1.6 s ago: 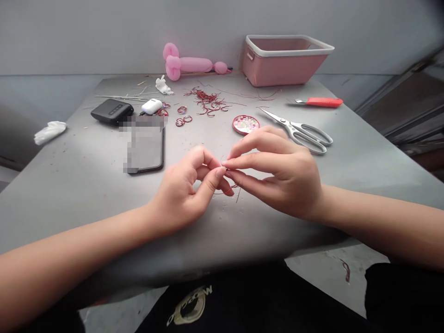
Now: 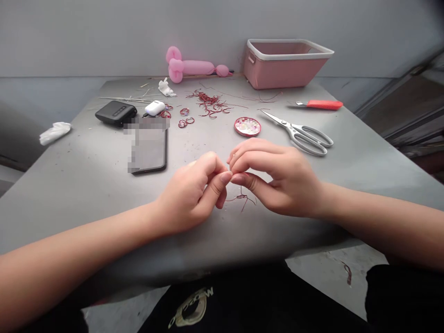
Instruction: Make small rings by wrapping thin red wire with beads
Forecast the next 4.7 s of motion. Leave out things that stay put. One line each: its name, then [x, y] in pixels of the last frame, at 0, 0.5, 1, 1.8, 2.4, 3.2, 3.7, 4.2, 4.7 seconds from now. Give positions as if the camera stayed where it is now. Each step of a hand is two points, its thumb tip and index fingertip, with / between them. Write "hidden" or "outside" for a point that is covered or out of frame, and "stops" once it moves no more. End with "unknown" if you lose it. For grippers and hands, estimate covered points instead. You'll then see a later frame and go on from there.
thin red wire with beads: [239, 188] [246, 197] [241, 187] [237, 177] [231, 170] [231, 175] stops
left hand: [228, 177]/[221, 189] [231, 187]/[231, 198] [228, 180]/[224, 189] [223, 174]/[219, 183] [236, 174]/[229, 177] [227, 177]/[227, 185] [220, 175]/[221, 181] [221, 173]/[220, 180] [222, 170]/[219, 179]
right hand: [231, 176]/[240, 191] [236, 179]/[249, 195] [233, 161]/[244, 176] [225, 164]/[231, 176] [240, 158]/[230, 166] [239, 167]/[232, 179] [234, 177]/[231, 175] [236, 182]/[230, 175] [230, 174]/[233, 179]

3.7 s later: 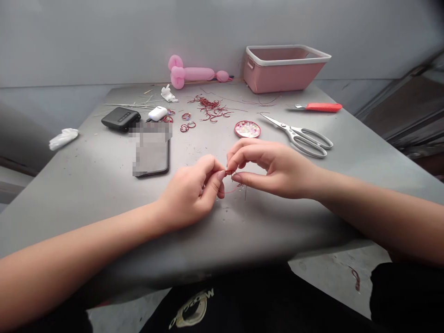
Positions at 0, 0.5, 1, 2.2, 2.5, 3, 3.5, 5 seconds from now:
left hand: [221, 178]/[222, 183] [222, 175]/[221, 183] [223, 173]/[221, 181] [226, 171]/[222, 185] [226, 171]/[223, 187] [229, 170]/[225, 187] [232, 169]/[228, 185] [224, 173]/[225, 185]
right hand: [235, 179]/[232, 178] [237, 185]/[231, 177] [231, 176]/[234, 181] [232, 174]/[240, 173] [235, 169]/[230, 177] [235, 169]/[226, 172] [238, 165]/[230, 172] [232, 166]/[229, 171]

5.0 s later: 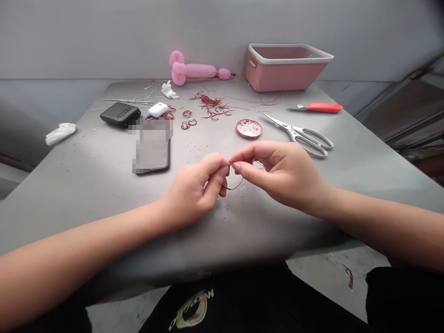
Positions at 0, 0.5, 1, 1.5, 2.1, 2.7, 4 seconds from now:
thin red wire with beads: [233, 173] [233, 174] [233, 178] [228, 165] [231, 171] [233, 174] [230, 176]
left hand: [226, 172]/[227, 184] [227, 174]/[227, 188] [227, 177]/[225, 191] [220, 160]/[219, 172] [228, 168]/[228, 180] [228, 175]/[229, 182] [235, 176]/[247, 157]
right hand: [235, 164]/[231, 170] [238, 164]/[233, 172] [238, 166]/[238, 175] [226, 180]/[228, 162] [234, 165]/[236, 172] [234, 168]/[233, 175] [243, 176]/[235, 183]

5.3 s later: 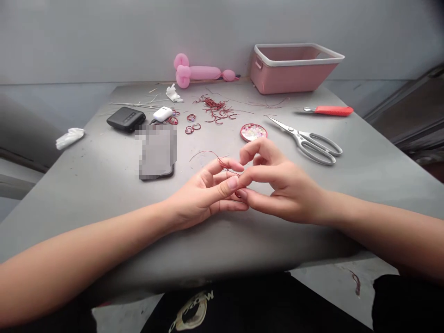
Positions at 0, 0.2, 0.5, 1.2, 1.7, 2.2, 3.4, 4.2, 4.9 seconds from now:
thin red wire with beads: [232, 179] [238, 175] [245, 170] [250, 162] [244, 164] [231, 167] [234, 167] [237, 165] [234, 163]
left hand: [241, 180]/[242, 174] [242, 176]/[248, 172] [248, 182]/[249, 169] [243, 159]/[243, 169] [238, 162]/[234, 176] [226, 166]/[224, 179] [233, 184]/[231, 178] [229, 175]/[224, 179] [229, 167]/[231, 174]
right hand: [240, 190]/[239, 195] [241, 183]/[248, 188] [249, 173]/[248, 176] [257, 160]/[256, 168] [247, 160]/[246, 153] [241, 158]/[235, 165] [236, 164]/[235, 172] [244, 159]/[243, 163] [241, 166]/[237, 163]

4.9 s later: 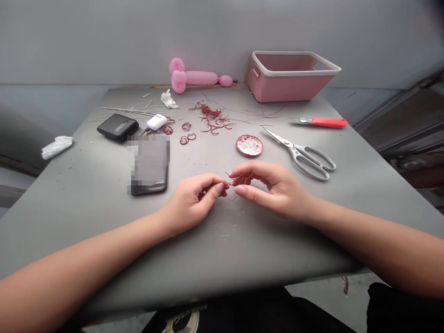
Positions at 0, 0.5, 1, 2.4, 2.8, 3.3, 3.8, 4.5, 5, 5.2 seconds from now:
thin red wire with beads: [229, 184] [232, 188] [230, 191] [229, 180] [227, 190] [228, 185] [231, 185] [236, 194] [236, 204] [242, 209]
left hand: [223, 187]/[226, 193] [233, 194]/[231, 197] [231, 195]/[230, 198] [235, 186]/[231, 191] [232, 187]/[231, 179] [228, 192]/[224, 174] [227, 194]/[237, 182] [232, 198]/[224, 210] [231, 195]/[219, 212] [234, 201]/[219, 217]
right hand: [235, 191]/[231, 184] [238, 185]/[243, 183] [241, 190]/[245, 190] [263, 154]/[259, 152] [234, 191]/[226, 187] [242, 181]/[234, 182] [242, 189]/[242, 195] [244, 195]/[241, 199] [240, 206]/[234, 200] [238, 208]/[236, 207]

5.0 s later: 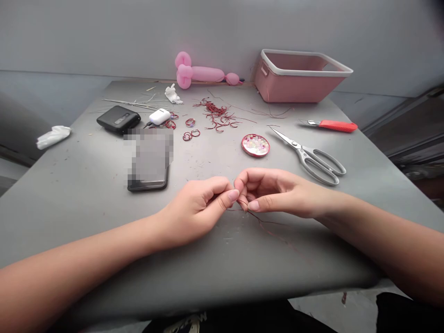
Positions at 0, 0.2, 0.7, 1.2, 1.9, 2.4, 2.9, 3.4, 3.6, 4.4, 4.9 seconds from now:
thin red wire with beads: [243, 205] [250, 211] [226, 178] [223, 184] [226, 198] [230, 195] [233, 189] [232, 193] [234, 195] [238, 197] [240, 209]
left hand: [238, 195]/[223, 213] [240, 201]/[224, 218] [224, 170]/[212, 190] [213, 164]/[216, 170] [231, 180]/[235, 186] [231, 196]/[238, 179] [234, 195]/[233, 215] [231, 193]/[237, 196] [233, 195]/[238, 196] [232, 202]/[240, 206] [239, 210]/[233, 225]
right hand: [247, 207]/[240, 200] [245, 209]/[243, 208] [260, 171]/[266, 177] [284, 184]/[284, 189] [244, 199]/[238, 201] [245, 198]/[240, 206] [252, 178]/[238, 183] [242, 196]/[238, 188] [247, 192]/[234, 189] [259, 187]/[247, 197] [253, 209]/[244, 210]

